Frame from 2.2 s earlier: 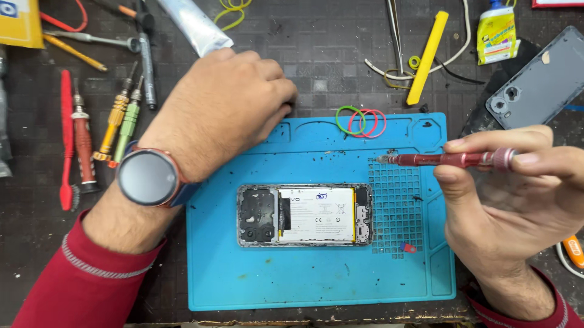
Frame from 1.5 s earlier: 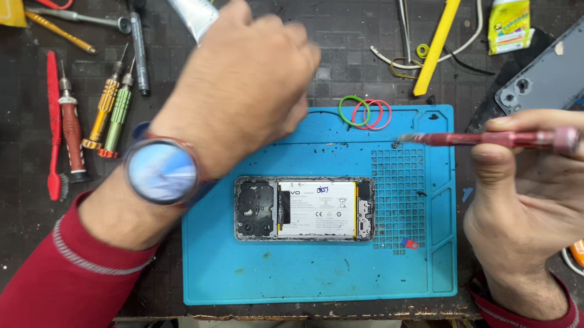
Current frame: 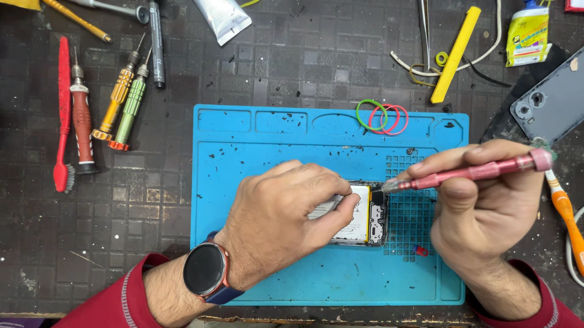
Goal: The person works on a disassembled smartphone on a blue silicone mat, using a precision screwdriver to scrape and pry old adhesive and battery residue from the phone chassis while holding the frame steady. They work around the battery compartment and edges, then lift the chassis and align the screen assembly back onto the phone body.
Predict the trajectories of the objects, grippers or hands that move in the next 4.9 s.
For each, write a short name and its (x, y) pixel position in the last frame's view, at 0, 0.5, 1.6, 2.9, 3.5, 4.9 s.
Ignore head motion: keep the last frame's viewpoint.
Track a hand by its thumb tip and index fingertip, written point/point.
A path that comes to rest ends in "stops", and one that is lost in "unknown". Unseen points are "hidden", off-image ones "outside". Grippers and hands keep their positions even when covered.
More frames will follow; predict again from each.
red metal precision screwdriver: (470, 173) (432, 191) (426, 199) (445, 200) (424, 216) (421, 226)
left hand: (350, 200)/(337, 200) (342, 198)/(339, 193) (347, 200)/(334, 196) (354, 220)/(338, 193) (346, 225)/(338, 191) (349, 226)/(337, 190)
right hand: (458, 186)/(476, 161) (418, 201)/(444, 178) (404, 205)/(434, 185) (417, 213)/(481, 176) (401, 232)/(458, 193) (386, 238)/(406, 217)

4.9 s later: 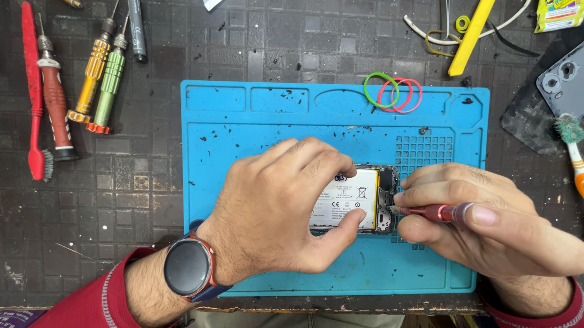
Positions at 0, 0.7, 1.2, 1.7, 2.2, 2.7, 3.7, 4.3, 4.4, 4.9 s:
red metal precision screwdriver: (433, 212) (435, 218) (432, 210) (433, 210) (430, 214) (428, 220) (437, 218) (433, 205) (436, 199) (443, 197)
left hand: (354, 213)/(342, 174) (347, 240)/(344, 164) (347, 239)/(347, 165) (349, 237)/(347, 165) (349, 238)/(346, 166) (348, 240)/(347, 165) (226, 124)/(219, 128) (245, 115)/(225, 112) (268, 129)/(247, 127) (344, 194)/(330, 177)
right hand: (394, 225)/(416, 203) (431, 234)/(472, 223) (427, 219)/(476, 214) (430, 233)/(477, 223) (418, 227)/(468, 215) (425, 231)/(465, 224) (430, 235)/(471, 230) (422, 217)/(474, 196) (427, 210)/(478, 186) (434, 202)/(501, 182)

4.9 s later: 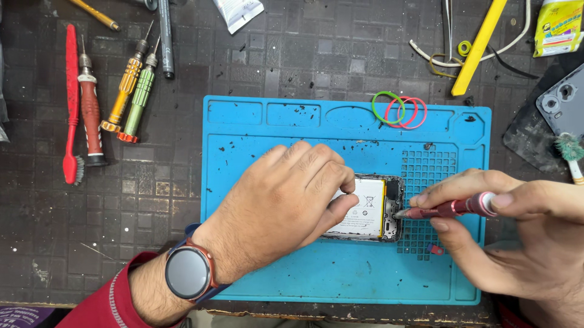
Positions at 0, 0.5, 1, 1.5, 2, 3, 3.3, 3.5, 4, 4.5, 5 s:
red metal precision screwdriver: (447, 210) (448, 216) (432, 217) (432, 220) (452, 239) (439, 245) (438, 246) (437, 250) (435, 255) (433, 256) (428, 253)
left hand: (352, 204)/(338, 188) (352, 209)/(334, 193) (349, 210)/(334, 191) (353, 214)/(338, 189) (355, 262)/(343, 178) (347, 254)/(342, 180) (346, 252)/(340, 180) (347, 252)/(341, 179) (346, 250)/(340, 177) (348, 260)/(367, 215) (352, 256)/(370, 231)
right hand: (439, 214)/(503, 196) (435, 217)/(456, 201) (421, 221)/(432, 201) (420, 223)/(428, 204) (435, 240)/(498, 220) (419, 252)/(423, 231) (418, 253)/(425, 232) (417, 254)/(426, 232) (441, 269)/(464, 272) (433, 267)/(454, 248) (438, 263)/(462, 267)

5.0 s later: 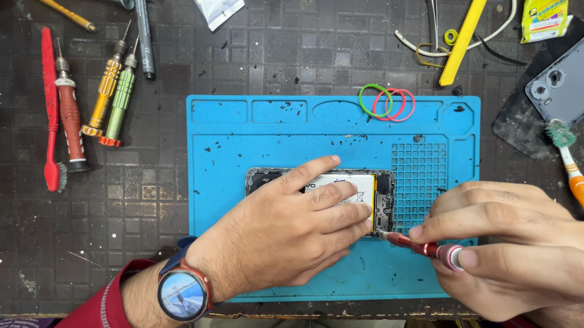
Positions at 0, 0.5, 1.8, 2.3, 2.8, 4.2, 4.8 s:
red metal precision screwdriver: (421, 246) (414, 253) (421, 249) (418, 253) (417, 257) (464, 181) (470, 180)
left hand: (346, 252)/(363, 227) (349, 247)/(357, 228) (347, 248)/(362, 224) (345, 249)/(361, 225) (345, 250)/(362, 227) (203, 143)/(202, 132) (209, 140)/(201, 136)
right hand: (431, 256)/(455, 259) (428, 273)/(451, 277) (420, 268)/(455, 263) (426, 264)/(466, 266) (416, 275)/(450, 273) (463, 185)/(511, 175) (470, 184)/(518, 171)

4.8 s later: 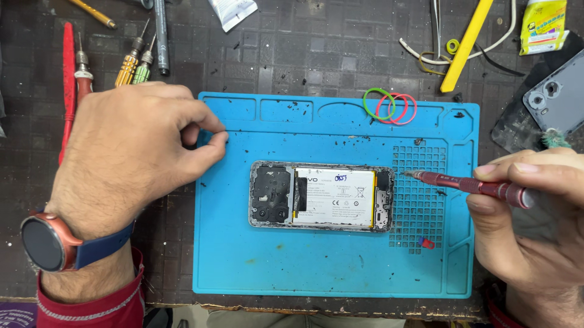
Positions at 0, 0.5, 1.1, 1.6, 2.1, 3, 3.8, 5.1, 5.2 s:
red metal precision screwdriver: (469, 185) (473, 182) (476, 173) (450, 153) (446, 151) (461, 180) (403, 213) (447, 219) (443, 222)
left hand: (217, 137)/(209, 133) (223, 135)/(212, 134) (247, 122)/(234, 118) (292, 135)/(271, 138) (309, 161)/(290, 151) (326, 202)/(325, 191) (324, 206)/(319, 191) (319, 241)/(327, 183) (319, 240)/(326, 183)
right hand: (469, 189)/(516, 177) (473, 183)/(524, 168) (474, 174)/(527, 158) (448, 158)/(515, 142) (428, 157)/(495, 134) (441, 174)/(517, 160) (411, 221)/(476, 224) (429, 233)/(476, 195) (428, 237)/(481, 200)

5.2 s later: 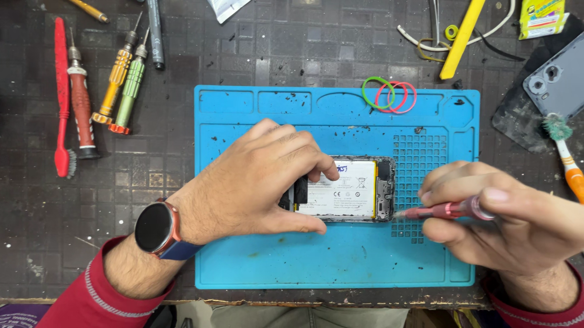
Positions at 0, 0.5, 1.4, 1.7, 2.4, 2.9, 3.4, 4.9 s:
red metal precision screwdriver: (444, 210) (434, 215) (434, 234) (437, 234) (442, 231) (436, 237) stops
left hand: (320, 233)/(326, 176) (320, 233)/(324, 179) (318, 244)/(325, 186) (302, 196)/(288, 146) (208, 121)/(206, 111) (215, 147)/(214, 139) (220, 147)/(213, 139) (248, 115)/(228, 113)
right hand: (430, 227)/(483, 187) (420, 234)/(459, 188) (427, 240)/(454, 226) (436, 237)/(457, 234) (435, 249)/(481, 252) (430, 259)/(471, 255) (433, 256)/(479, 253) (419, 255)/(460, 252)

